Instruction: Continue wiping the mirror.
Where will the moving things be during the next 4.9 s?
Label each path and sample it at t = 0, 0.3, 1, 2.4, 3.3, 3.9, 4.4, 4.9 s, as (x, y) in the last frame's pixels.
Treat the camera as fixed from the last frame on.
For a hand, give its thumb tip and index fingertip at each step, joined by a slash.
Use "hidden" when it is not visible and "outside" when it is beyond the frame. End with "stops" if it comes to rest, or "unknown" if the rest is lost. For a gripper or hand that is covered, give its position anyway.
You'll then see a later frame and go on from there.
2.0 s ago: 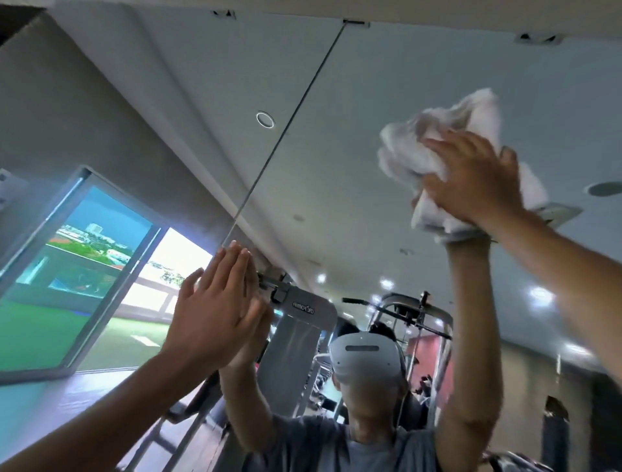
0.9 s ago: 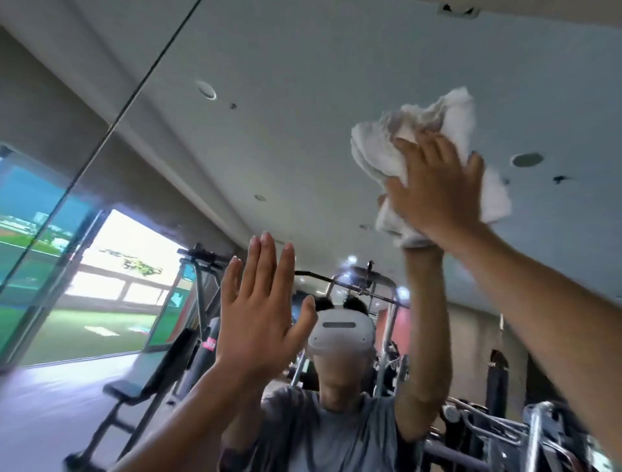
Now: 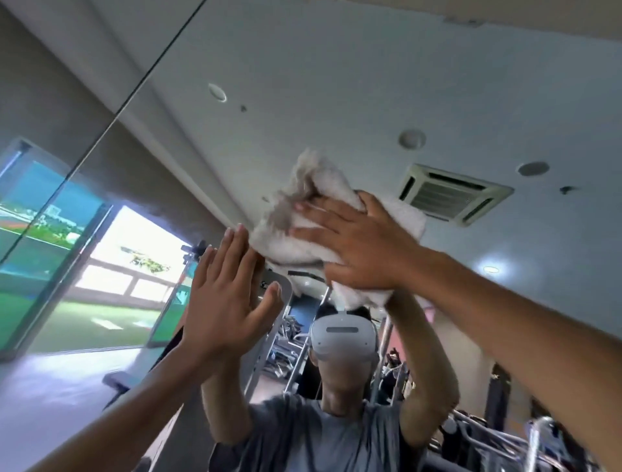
white cloth: (330, 224) (449, 160) (549, 248) outside outside outside outside (583, 420)
left hand: (274, 282)/(257, 239) (274, 279)/(258, 237) (488, 326)/(479, 277) (618, 467)/(575, 391) outside/(585, 415) outside/(561, 413) outside/(565, 423) (457, 438)/(454, 375)
right hand: (319, 266)/(292, 227) (423, 181)/(416, 142) (519, 285)/(504, 235) outside outside outside outside outside/(534, 392)

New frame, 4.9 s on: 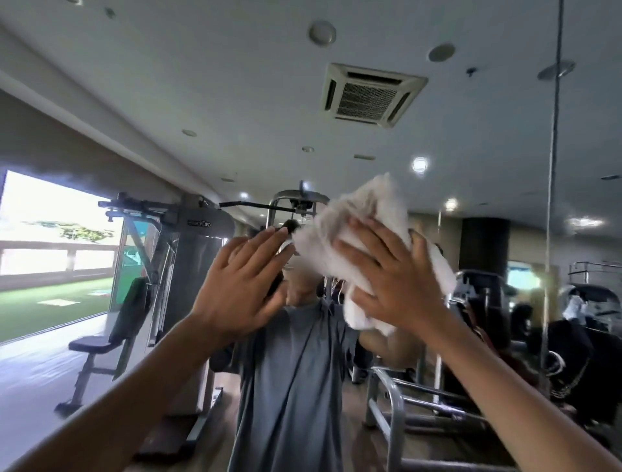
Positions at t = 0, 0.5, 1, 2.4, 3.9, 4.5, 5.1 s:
white cloth: (369, 245) (313, 201) (282, 188) (207, 215) (55, 172) outside outside
left hand: (285, 280)/(288, 239) (208, 256)/(193, 207) (196, 251)/(172, 204) (59, 253)/(83, 218) outside outside outside
right hand: (352, 283)/(341, 236) (285, 231)/(290, 183) (248, 204)/(268, 160) (191, 244)/(191, 195) (19, 193)/(49, 152) outside outside

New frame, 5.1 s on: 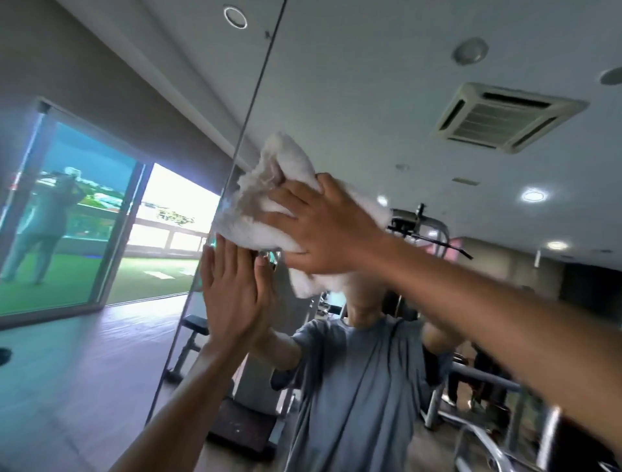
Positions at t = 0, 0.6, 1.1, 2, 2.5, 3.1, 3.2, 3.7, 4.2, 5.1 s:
white cloth: (290, 209) (251, 203) (251, 218) (306, 287) (443, 351) outside outside outside outside outside
left hand: (253, 257)/(239, 230) (247, 285)/(221, 249) (226, 317)/(197, 280) (223, 325)/(195, 289) (355, 361)/(322, 304) (534, 390)/(515, 331) (561, 395)/(540, 334) outside outside outside
right hand: (283, 254)/(266, 216) (236, 235)/(220, 208) (237, 247)/(213, 219) (292, 322)/(263, 282) (443, 404)/(403, 352) outside outside outside outside outside

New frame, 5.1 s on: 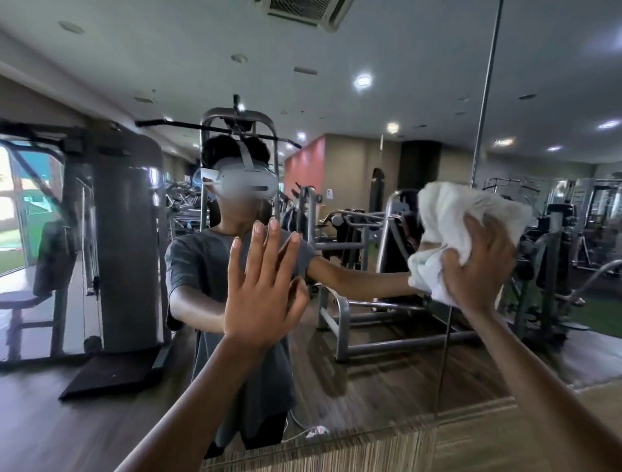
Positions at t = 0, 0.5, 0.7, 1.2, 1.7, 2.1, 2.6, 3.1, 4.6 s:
white cloth: (463, 234) (454, 245) (383, 246) (363, 236) (320, 232) (252, 297) (91, 297) outside outside
left hand: (298, 274)/(289, 229) (300, 272)/(289, 232) (298, 272)/(288, 233) (206, 287)/(199, 250) (201, 287)/(187, 246) (67, 327)/(60, 278) outside outside outside
right hand: (448, 249)/(465, 219) (439, 251)/(463, 231) (347, 248)/(376, 217) (328, 234)/(364, 206) (275, 233)/(310, 201) (246, 336)/(219, 295) (82, 340)/(54, 289) outside outside

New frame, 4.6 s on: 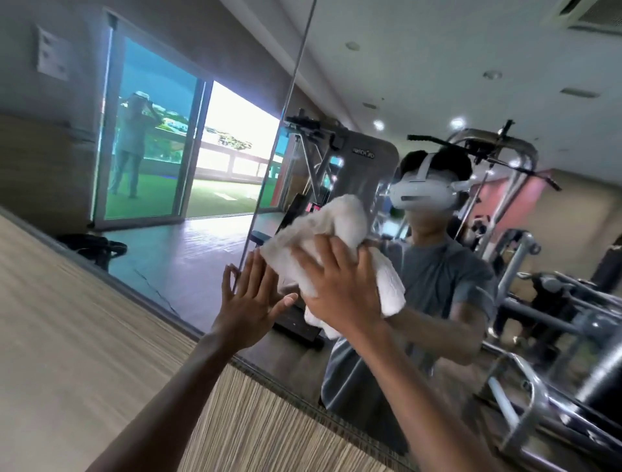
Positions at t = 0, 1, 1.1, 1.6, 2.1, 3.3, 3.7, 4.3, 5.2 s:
white cloth: (330, 258) (303, 207) (271, 240) (328, 207) (331, 297) (300, 319) (384, 292) (495, 350) outside
left hand: (287, 294)/(269, 258) (274, 328)/(259, 293) (271, 328)/(259, 297) (273, 335)/(258, 300) (277, 334)/(261, 298) (265, 366)/(243, 337) (283, 374)/(249, 345) (392, 409)/(333, 373) outside
right hand: (309, 282)/(305, 240) (281, 231)/(273, 189) (252, 266)/(240, 231) (294, 232)/(299, 175) (318, 333)/(299, 287) (286, 360)/(270, 324) (352, 313)/(353, 267) (456, 371)/(464, 326) outside

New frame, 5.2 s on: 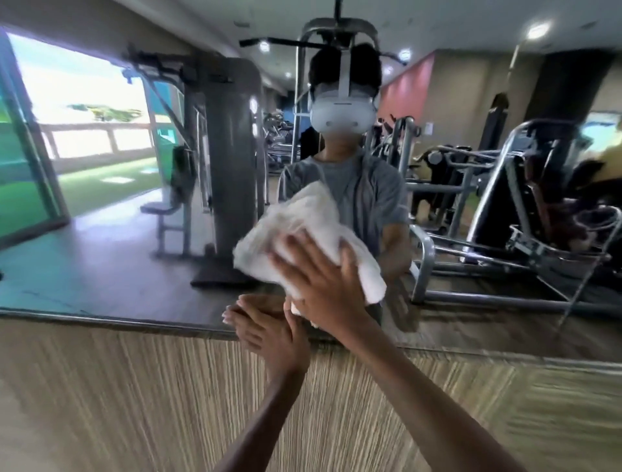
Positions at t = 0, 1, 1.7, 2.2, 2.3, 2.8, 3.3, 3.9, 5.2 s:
white cloth: (306, 246) (567, 282) (409, 311) (144, 290) (92, 286) (47, 306) outside hidden outside
left hand: (288, 300)/(240, 301) (383, 306)/(366, 270) (224, 329)/(182, 318) (35, 319)/outside outside outside/(0, 363) outside outside outside
right hand: (292, 278)/(276, 242) (546, 287)/(588, 276) (373, 325)/(402, 302) (126, 325)/(106, 304) (71, 319)/(48, 296) (28, 339)/outside outside unknown

